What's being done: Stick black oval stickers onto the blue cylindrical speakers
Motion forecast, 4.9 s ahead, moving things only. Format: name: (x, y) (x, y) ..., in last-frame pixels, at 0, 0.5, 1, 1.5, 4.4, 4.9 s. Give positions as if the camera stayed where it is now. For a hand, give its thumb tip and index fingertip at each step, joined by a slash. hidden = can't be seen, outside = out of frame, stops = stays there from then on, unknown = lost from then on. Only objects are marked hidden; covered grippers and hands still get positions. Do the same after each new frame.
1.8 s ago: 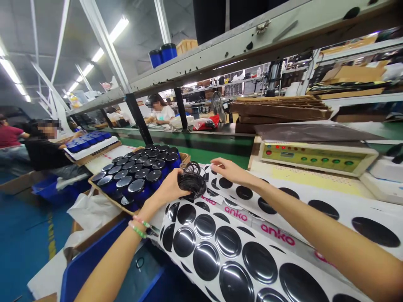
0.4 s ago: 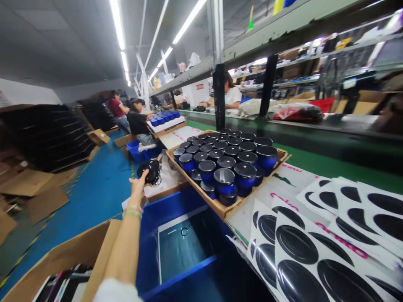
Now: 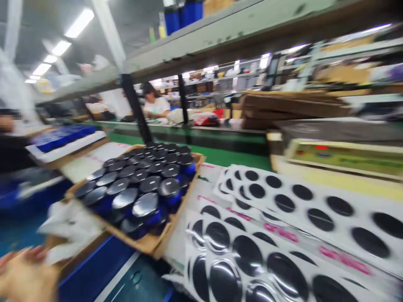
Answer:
white sheets of black oval stickers: (312, 210) outside (326, 227) (335, 231) outside outside

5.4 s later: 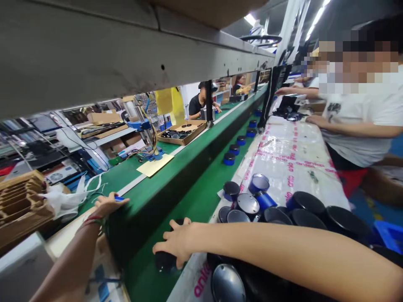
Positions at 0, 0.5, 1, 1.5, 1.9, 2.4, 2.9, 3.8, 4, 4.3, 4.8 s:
blue cylindrical speaker: (125, 199) (150, 192) hidden hidden outside outside outside outside outside outside hidden
blue cylindrical speaker: (166, 259) (195, 283) hidden hidden outside outside outside hidden hidden hidden hidden
blue cylindrical speaker: (179, 225) (224, 239) hidden hidden hidden hidden hidden hidden hidden hidden hidden
right hand: (179, 271)/(155, 255) (202, 296)/(176, 201) unknown

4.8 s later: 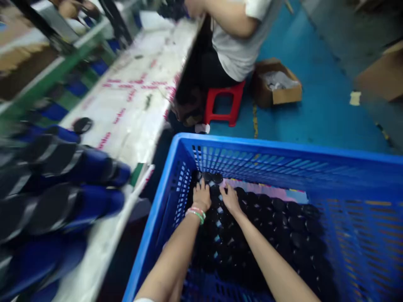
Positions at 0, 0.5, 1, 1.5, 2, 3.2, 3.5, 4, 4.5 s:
blue cylindrical speaker: hidden hidden outside hidden hidden (251, 190) (245, 182) (247, 182) (248, 184)
blue cylindrical speaker: hidden (46, 211) (81, 219) (114, 249) (6, 230) (282, 196) (277, 187) (286, 189) (274, 188)
left hand: (216, 195)/(214, 185) outside (32, 267)/outside outside unknown
right hand: (219, 184)/(222, 180) (93, 243)/(83, 189) (91, 229)/(102, 193) (122, 253)/(145, 215) (38, 232)/(55, 195) (273, 192)/(292, 188) (267, 185)/(282, 181) (272, 186)/(285, 184) (268, 189)/(273, 190)

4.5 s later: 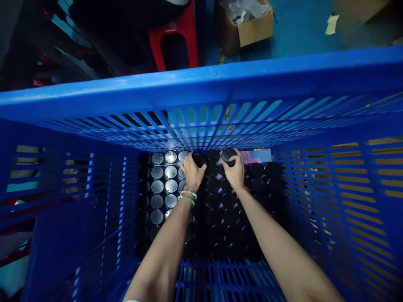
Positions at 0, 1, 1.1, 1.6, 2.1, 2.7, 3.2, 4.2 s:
left hand: (204, 162)/(193, 152) (204, 164)/(198, 153) (204, 164)/(199, 154) (206, 169)/(200, 157) (201, 173)/(196, 161) unknown
right hand: (226, 159)/(232, 158) (219, 167)/(216, 159) (215, 170)/(212, 160) (222, 166)/(221, 157) (223, 164)/(228, 154) unknown

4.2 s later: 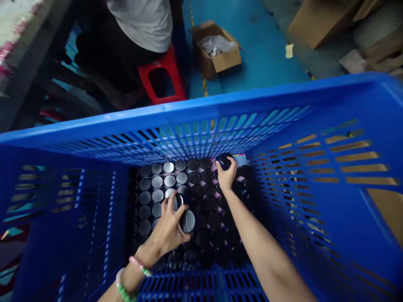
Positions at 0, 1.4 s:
blue cylindrical speaker: (224, 162) (242, 162)
blue cylindrical speaker: (176, 202) (184, 193)
left hand: (187, 232)/(189, 208) (185, 202)/(191, 188)
right hand: (221, 161)/(228, 157) (238, 161)/(245, 157)

